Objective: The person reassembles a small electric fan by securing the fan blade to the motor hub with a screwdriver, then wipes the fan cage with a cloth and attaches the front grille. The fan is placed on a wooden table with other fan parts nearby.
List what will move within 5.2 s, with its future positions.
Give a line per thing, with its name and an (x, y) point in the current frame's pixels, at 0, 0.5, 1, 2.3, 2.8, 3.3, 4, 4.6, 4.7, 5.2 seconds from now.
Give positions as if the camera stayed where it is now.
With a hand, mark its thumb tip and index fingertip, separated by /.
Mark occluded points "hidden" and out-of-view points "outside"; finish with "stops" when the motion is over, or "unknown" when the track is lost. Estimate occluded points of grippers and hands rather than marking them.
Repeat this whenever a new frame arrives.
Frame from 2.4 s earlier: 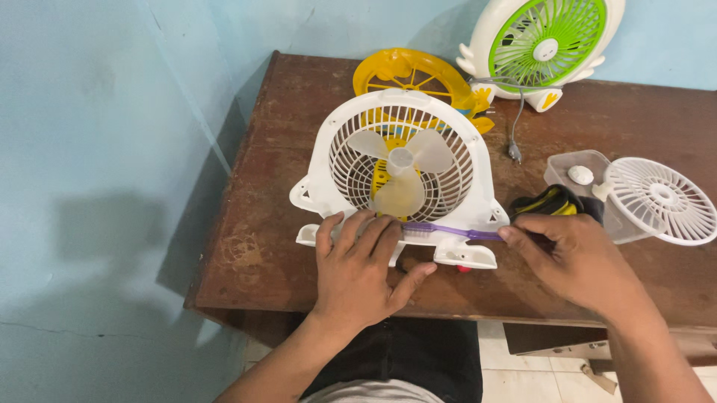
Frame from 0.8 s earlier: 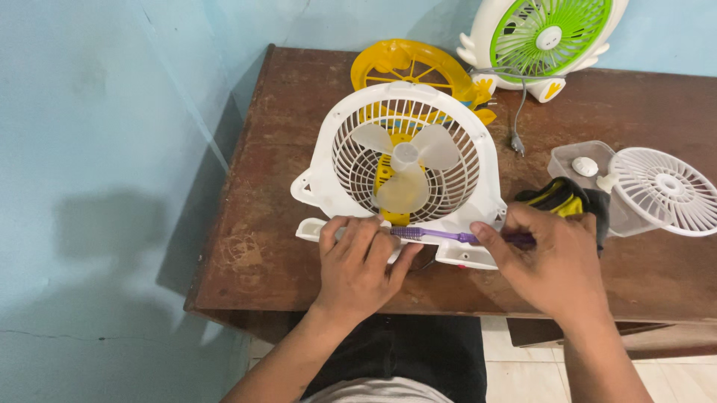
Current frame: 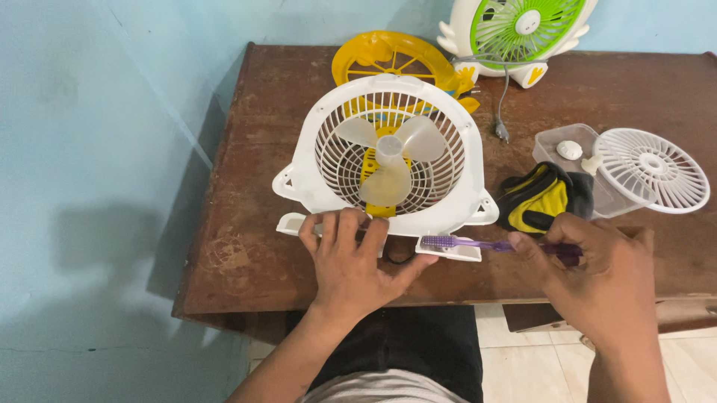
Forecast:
white fan cage with blade and yellow motor: (388, 160) (399, 158) (395, 161) (395, 159) (396, 155) (399, 152) (407, 157) (401, 156) (400, 156) (395, 159)
purple toothbrush: (499, 245) (459, 241) (476, 208) (431, 232) (499, 206) (522, 252) (532, 251) (490, 254) (511, 250) (528, 236)
left hand: (432, 259)/(383, 223) (391, 257)/(385, 205) (397, 264)/(393, 213) (373, 265)/(390, 211) (410, 269)/(406, 223) (430, 247)/(424, 218) (446, 246)/(440, 215) (457, 273)/(399, 218) (454, 263)/(400, 214) (478, 260)/(435, 206)
right hand: (524, 248)/(557, 259) (489, 244)/(510, 238) (472, 214)/(496, 194) (441, 236)/(455, 221) (520, 214)/(550, 193) (538, 249)/(572, 239) (543, 249)/(561, 255) (511, 265)/(534, 282) (529, 259)/(546, 280) (541, 242)/(556, 265)

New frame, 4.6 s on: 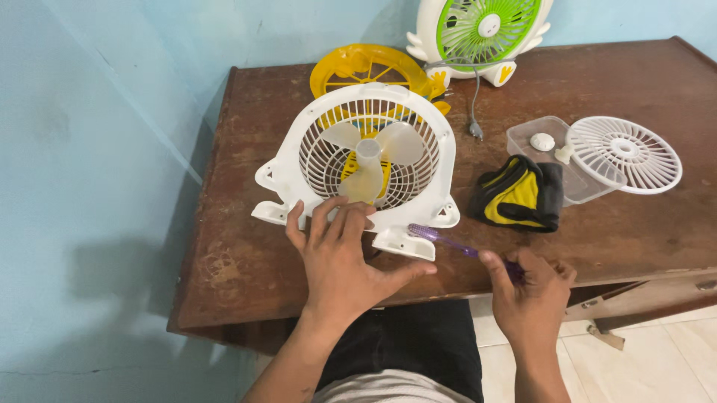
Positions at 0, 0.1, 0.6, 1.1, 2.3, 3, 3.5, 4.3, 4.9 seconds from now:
white fan cage with blade and yellow motor: (365, 163) (365, 164) (361, 167) (362, 165) (362, 160) (368, 164) (367, 166) (358, 160) (349, 156)
purple toothbrush: (468, 251) (487, 245) (500, 230) (485, 261) (465, 263) (439, 301) (413, 290) (443, 276) (442, 275)
left hand: (428, 270)/(369, 223) (425, 261)/(370, 218) (448, 257)/(402, 208) (424, 270)/(400, 221) (387, 281)/(387, 234) (388, 280)/(385, 238) (389, 283)/(383, 242) (410, 267)/(390, 229) (418, 255)/(394, 219)
right hand: (488, 260)/(512, 274) (504, 252)/(522, 271) (511, 234)/(529, 256) (502, 262)/(526, 269) (480, 265)/(507, 262) (453, 321)/(457, 297) (452, 335)/(427, 290) (455, 331)/(454, 277) (446, 348)/(453, 271)

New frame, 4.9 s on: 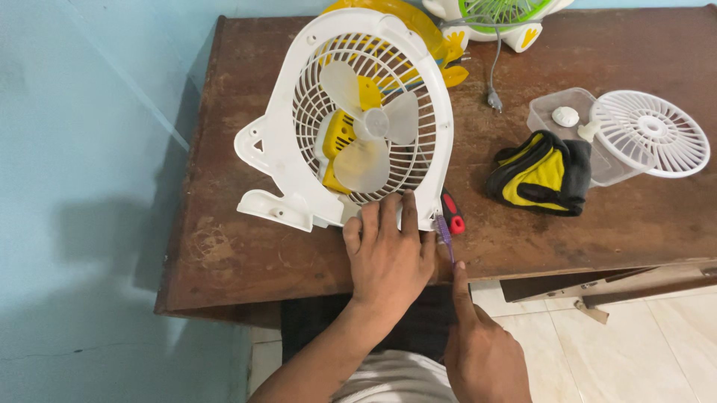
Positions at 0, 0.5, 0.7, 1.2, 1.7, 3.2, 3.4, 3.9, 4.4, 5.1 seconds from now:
white fan cage with blade and yellow motor: (358, 123) (352, 122) (354, 122) (362, 124) (367, 132) (374, 133) (374, 131) (379, 132) (386, 129) (385, 128)
purple toothbrush: (451, 255) (450, 237) (448, 232) (507, 217) (485, 198) (516, 153) (501, 151) (518, 112) (501, 146) (519, 135)
left hand: (429, 235)/(405, 195) (428, 231)/(401, 192) (429, 232)/(401, 190) (426, 245)/(396, 207) (415, 262)/(391, 215) (411, 246)/(396, 220) (409, 245)/(395, 216) (403, 246)/(395, 217) (405, 251)/(425, 196) (405, 247)/(420, 196)
right hand: (452, 330)/(463, 252) (460, 310)/(466, 240) (457, 304)/(462, 237) (517, 244)/(525, 239) (498, 203)/(503, 200) (520, 150)/(534, 142) (500, 152)/(521, 143) (503, 134)/(512, 117) (495, 160)/(496, 145) (513, 145)/(527, 127)

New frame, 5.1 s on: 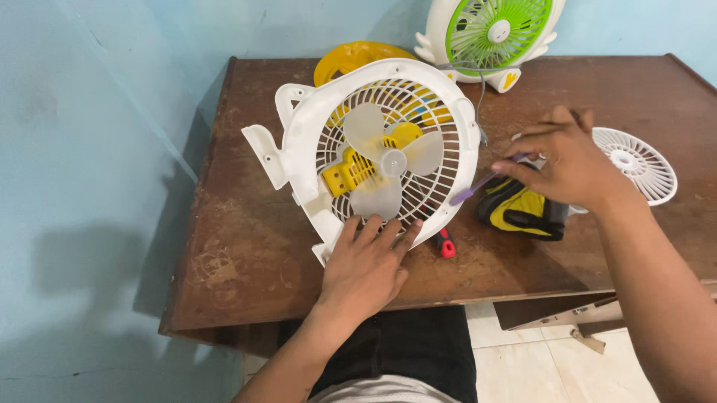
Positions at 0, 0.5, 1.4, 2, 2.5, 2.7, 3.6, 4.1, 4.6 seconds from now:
white fan cage with blade and yellow motor: (382, 159) (380, 163) (365, 158) (366, 163) (381, 165) (378, 166) (385, 161) (382, 165) (373, 165)
purple toothbrush: (504, 167) (506, 161) (315, 144) (299, 152) (273, 183) (248, 190) (299, 195) (304, 252) (376, 225)
left hand: (401, 270)/(415, 222) (401, 270)/(414, 222) (400, 261)/(408, 217) (242, 134)/(249, 121) (269, 151)/(267, 118) (268, 154)/(274, 121) (272, 163)/(274, 123) (274, 173)/(270, 118) (267, 176)/(261, 121)
right hand: (499, 176)/(510, 160) (510, 156)/(522, 155) (376, 140)/(387, 140) (370, 141)/(376, 138) (366, 169)/(357, 158) (364, 177)/(353, 166) (397, 188)/(391, 174) (388, 242)/(383, 227) (447, 220)/(444, 207)

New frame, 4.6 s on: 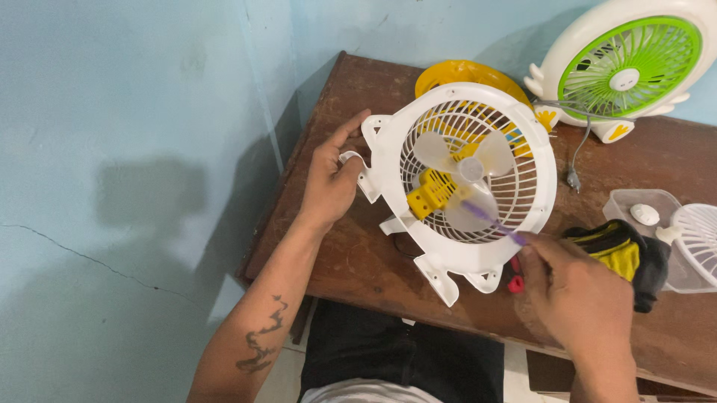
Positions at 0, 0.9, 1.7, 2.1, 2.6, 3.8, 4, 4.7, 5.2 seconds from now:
white fan cage with blade and yellow motor: (462, 179) (446, 179) (450, 178) (454, 181) (450, 175) (464, 131) (469, 135) (458, 107) (457, 114)
purple toothbrush: (515, 236) (584, 233) (557, 217) stops
black and yellow cloth: (622, 257) (622, 257) (633, 256) (625, 257) (489, 255) (561, 168) (564, 177) (582, 199) (441, 138)
left hand: (358, 165)/(367, 114) (445, 272)/(449, 217) (465, 283)/(462, 226) (446, 202)/(453, 165) (446, 256)/(450, 210) (392, 125)/(375, 98) (416, 118)/(393, 58) (410, 109)/(415, 56) (405, 92)/(425, 68)
right hand: (525, 252)/(524, 239) (551, 257)/(557, 238) (566, 251)/(583, 237) (624, 275)/(647, 241) (508, 274)/(484, 234) (541, 171)/(592, 126) (534, 171)/(578, 136) (545, 194)/(588, 170) (440, 127)/(420, 99)

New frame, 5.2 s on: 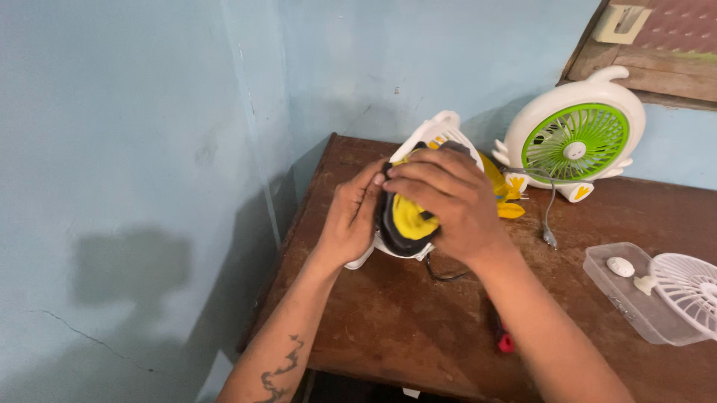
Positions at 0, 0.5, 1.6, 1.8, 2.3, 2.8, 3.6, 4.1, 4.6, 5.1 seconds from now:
white fan cage with blade and yellow motor: (426, 188) (424, 194) (429, 191) (428, 191) (412, 197) (400, 195) (420, 177) (415, 179) (418, 181) (420, 182)
black and yellow cloth: (412, 213) (432, 203) (479, 159) (490, 144) (444, 170) (417, 170) (375, 248) (389, 269) (397, 268) (396, 268)
left hand: (380, 173)/(395, 152) (392, 187)/(405, 184) (385, 182)/(401, 188) (383, 180)/(401, 181) (377, 175)/(396, 177) (368, 167)/(393, 170) (350, 250)/(364, 246) (351, 234)/(365, 228) (354, 238)/(365, 231) (357, 240)/(369, 237)
right hand: (413, 198)/(393, 177) (431, 185)/(417, 163) (466, 158)/(466, 135) (485, 150)/(478, 130) (426, 178)/(421, 150) (417, 190)/(412, 148) (365, 267)/(353, 230) (374, 294)/(375, 252) (353, 281)/(375, 245) (351, 306)/(379, 252)

